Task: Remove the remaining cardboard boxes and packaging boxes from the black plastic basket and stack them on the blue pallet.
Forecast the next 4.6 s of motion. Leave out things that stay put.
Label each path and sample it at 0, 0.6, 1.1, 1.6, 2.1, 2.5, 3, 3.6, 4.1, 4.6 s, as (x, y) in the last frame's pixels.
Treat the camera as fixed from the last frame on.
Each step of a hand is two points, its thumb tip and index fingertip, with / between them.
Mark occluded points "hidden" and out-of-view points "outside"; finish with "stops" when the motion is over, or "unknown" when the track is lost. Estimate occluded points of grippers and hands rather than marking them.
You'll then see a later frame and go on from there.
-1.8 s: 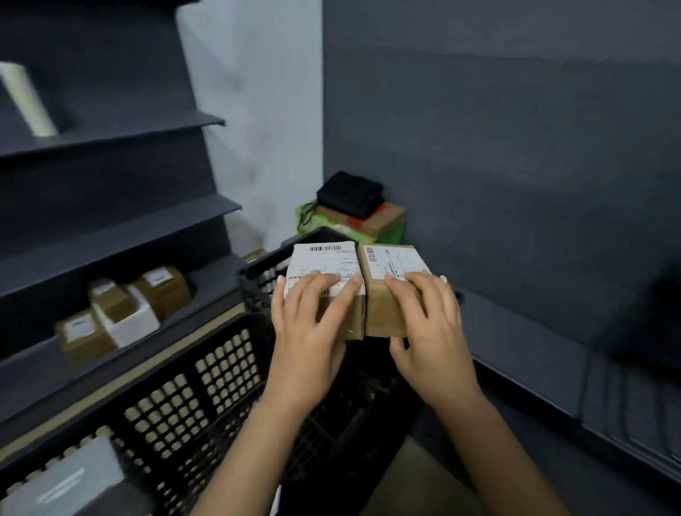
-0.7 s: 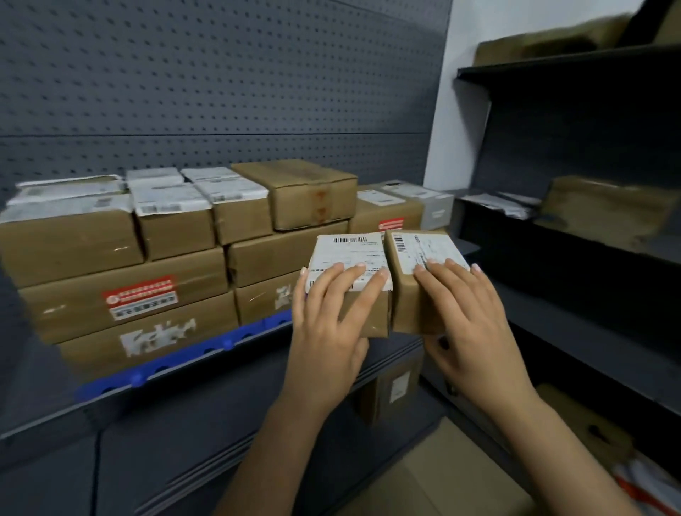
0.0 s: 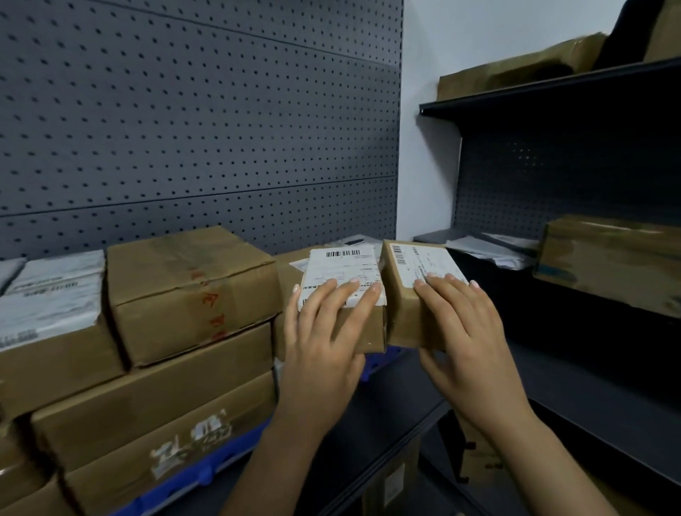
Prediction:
small brown box with label-covered top: (343, 291) (340, 247) (329, 237) (322, 236) (333, 225) (340, 215) stops
small brown box with top and side labels: (422, 289) (366, 242) (363, 241) (357, 242) (362, 242) (369, 255) (340, 267) (318, 258) (306, 257) (310, 255)
left hand: (354, 354)/(371, 285) (337, 303)/(342, 243) (348, 276)/(324, 233) (337, 272)/(320, 232) (348, 262)/(326, 229) (375, 278)/(347, 246) (348, 291)/(315, 255) (316, 271)/(276, 242) (311, 274)/(275, 247) (310, 266)/(288, 243)
right hand: (424, 350)/(419, 285) (378, 284)/(363, 237) (374, 281)/(363, 234) (366, 283)/(357, 234) (368, 281)/(365, 231) (378, 296)/(369, 246) (351, 312)/(334, 257) (318, 295)/(302, 247) (304, 290)/(290, 244) (315, 286)/(305, 231)

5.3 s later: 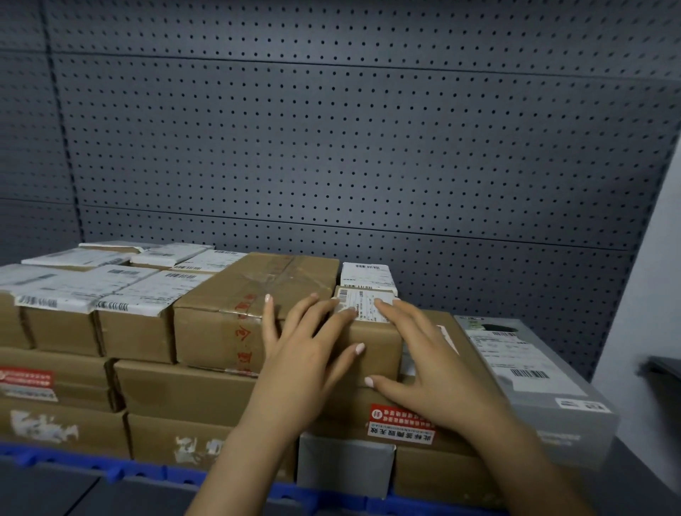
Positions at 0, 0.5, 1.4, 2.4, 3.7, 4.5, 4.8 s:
left hand: (360, 344)/(355, 314) (343, 358)/(335, 324) outside unknown
right hand: (364, 377)/(374, 296) (379, 379)/(385, 305) outside unknown

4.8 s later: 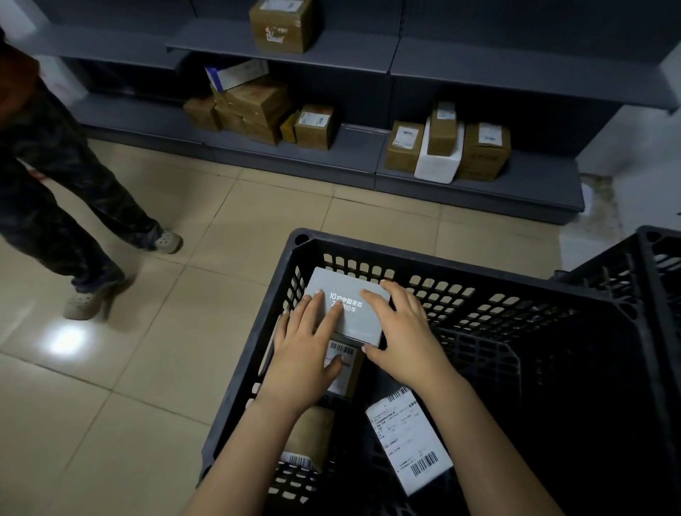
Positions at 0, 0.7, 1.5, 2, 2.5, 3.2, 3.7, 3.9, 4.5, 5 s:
grey packaging box with white print: (346, 306) (346, 306) (346, 306) (346, 306) (346, 306) (354, 302) (386, 330) (424, 341) hidden hidden
brown box with oversized white label: (409, 440) (409, 440) (409, 440) (415, 419) (444, 389) (442, 364) (433, 392) (500, 428) hidden hidden
left hand: (341, 357)/(337, 301) (356, 401)/(357, 340) (351, 421)/(352, 366) (341, 434)/(331, 376) (368, 398)/(366, 352) (361, 335)/(368, 278) (356, 351)/(403, 311) (381, 379)/(436, 326) unknown
right hand: (363, 340)/(363, 283) (399, 400)/(392, 345) (380, 455)/(388, 388) (396, 435)/(403, 373) (413, 399)/(434, 332) (414, 376)/(451, 316) (403, 392)/(466, 349) (450, 423)/(547, 386) unknown

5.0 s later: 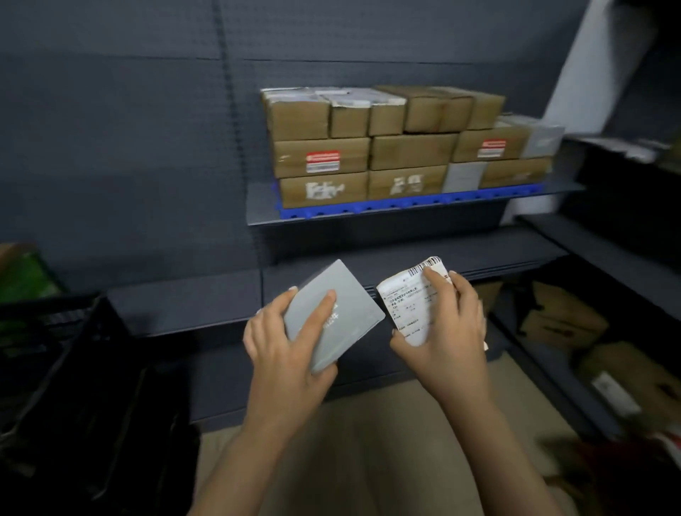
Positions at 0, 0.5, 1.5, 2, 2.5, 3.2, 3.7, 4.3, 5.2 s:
grey packaging box with white print: (333, 314) (453, 237) (638, 126) (660, 70) (614, 63) (616, 73) (622, 72) (605, 71) (620, 60)
brown box with oversized white label: (421, 302) (526, 266) outside (664, 118) (613, 107) (588, 113) (588, 116) (584, 116) (586, 106)
left hand: (331, 367)/(329, 296) (440, 281)/(454, 224) (599, 171)/(622, 129) (598, 120)/(627, 76) (557, 109)/(584, 69) (551, 120)/(572, 90) (560, 116)/(568, 93) (534, 113)/(548, 87) (544, 108)/(552, 84)
right hand: (395, 333)/(427, 271) (494, 283)/(540, 237) (647, 184)/outside (639, 129)/outside (593, 116)/(626, 87) (573, 124)/(595, 94) (575, 127)/(597, 97) (572, 126)/(594, 97) (576, 117)/(598, 86)

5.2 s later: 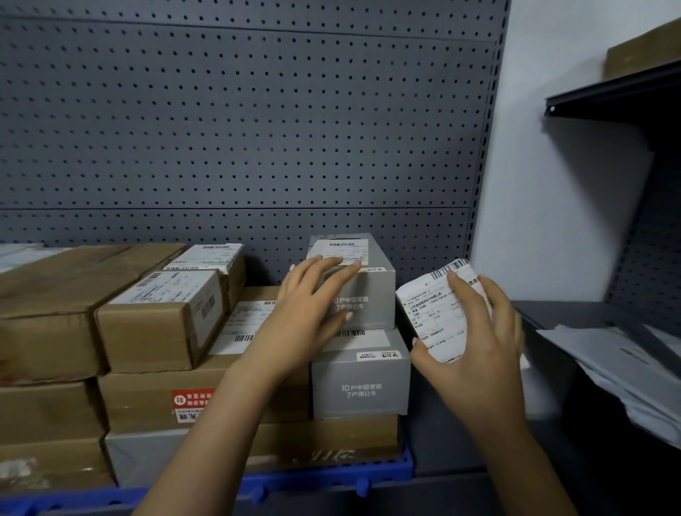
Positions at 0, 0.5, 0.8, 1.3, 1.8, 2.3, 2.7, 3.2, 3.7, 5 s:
brown box with oversized white label: (445, 314) (435, 309) (410, 313) (365, 325) (357, 326) (358, 324) (362, 327) (364, 324) (364, 325) (356, 352)
left hand: (347, 311)/(354, 263) (344, 308)/(350, 270) (334, 310)/(336, 264) (325, 334)/(314, 269) (330, 346)/(315, 277) (334, 344)/(313, 274) (341, 353)/(307, 273) (343, 351)/(303, 273) (342, 352)/(302, 273) outside/(61, 429)
right hand: (417, 342)/(453, 277) (409, 343)/(444, 271) (392, 353)/(404, 272) (348, 370)/(333, 299) (349, 365)/(363, 284) (348, 361)/(358, 289) (360, 362)/(436, 271) (360, 358)/(412, 285) (360, 361)/(412, 286) (149, 489)/(151, 400)

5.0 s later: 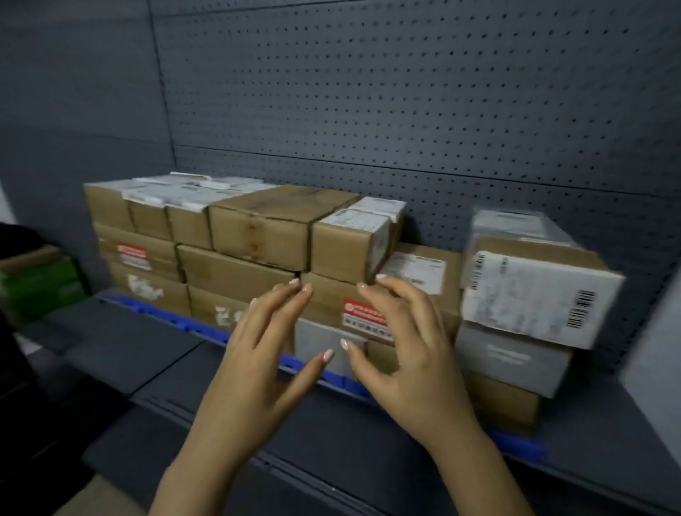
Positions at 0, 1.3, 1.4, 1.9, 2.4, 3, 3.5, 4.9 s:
left hand: (331, 353)/(315, 281) outside outside outside outside outside outside outside
right hand: (351, 341)/(361, 283) outside outside outside outside outside outside outside

